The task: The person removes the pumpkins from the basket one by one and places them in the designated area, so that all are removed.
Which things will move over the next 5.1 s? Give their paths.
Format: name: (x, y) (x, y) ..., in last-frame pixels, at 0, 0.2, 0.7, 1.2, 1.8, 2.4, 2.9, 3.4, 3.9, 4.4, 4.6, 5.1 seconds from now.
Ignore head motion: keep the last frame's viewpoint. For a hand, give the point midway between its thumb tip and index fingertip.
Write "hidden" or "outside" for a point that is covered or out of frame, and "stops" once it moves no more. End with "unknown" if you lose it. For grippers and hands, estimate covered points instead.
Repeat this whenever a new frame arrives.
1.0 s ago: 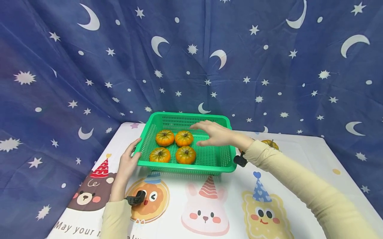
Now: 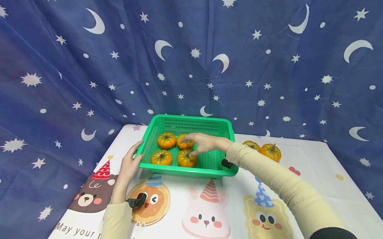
small orange pumpkin: (187, 158) (187, 158) (186, 158) (186, 158) (186, 158) (187, 154) (189, 149) (197, 144) (209, 144) (221, 144) (226, 144) (236, 143)
right hand: (184, 149) (184, 152) (183, 156) (184, 159) (183, 159) (185, 155) (186, 151) (194, 146) (204, 146) (215, 145) (221, 144) (231, 143)

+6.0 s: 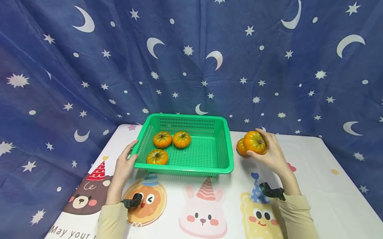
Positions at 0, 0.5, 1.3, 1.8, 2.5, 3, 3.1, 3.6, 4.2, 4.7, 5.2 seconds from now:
small orange pumpkin: (255, 143) (266, 142) (287, 146) (290, 147) (288, 151) stops
right hand: (251, 141) (263, 139) (286, 142) (289, 145) (287, 149) (286, 150) (286, 150) (288, 151) (293, 146) (291, 139) (271, 136)

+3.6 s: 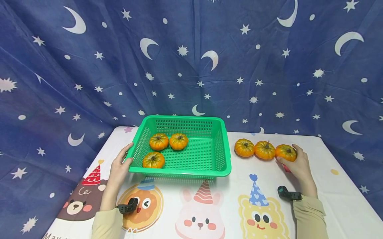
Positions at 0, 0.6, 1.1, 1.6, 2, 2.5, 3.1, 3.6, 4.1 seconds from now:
right hand: (286, 151) (292, 146) (289, 139) (269, 137) (256, 134) (235, 131) (211, 125) (191, 122) (180, 125)

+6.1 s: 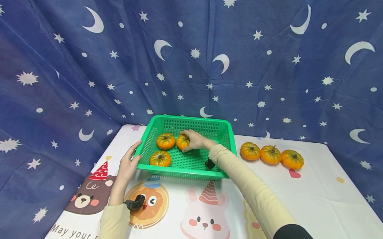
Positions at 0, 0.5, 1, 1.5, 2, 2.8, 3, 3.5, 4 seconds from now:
small orange pumpkin: (184, 142) (185, 140) (186, 136) (191, 132) (200, 131) (220, 137) (227, 139) (238, 145) (249, 152)
right hand: (180, 142) (181, 140) (182, 136) (188, 132) (196, 132) (215, 138) (221, 140) (233, 146) (243, 152)

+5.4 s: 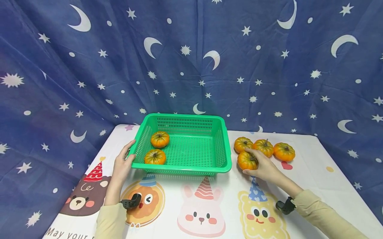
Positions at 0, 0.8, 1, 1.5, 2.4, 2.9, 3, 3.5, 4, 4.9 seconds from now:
right hand: (244, 160) (244, 162) (244, 163) (247, 163) (247, 162) (249, 155) (249, 153) (244, 144) (231, 137) (203, 132)

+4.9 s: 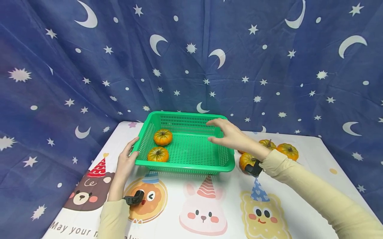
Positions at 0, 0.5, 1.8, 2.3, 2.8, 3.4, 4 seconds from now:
right hand: (207, 131) (193, 128) (169, 128) (165, 131) (162, 133) (162, 135) (161, 136)

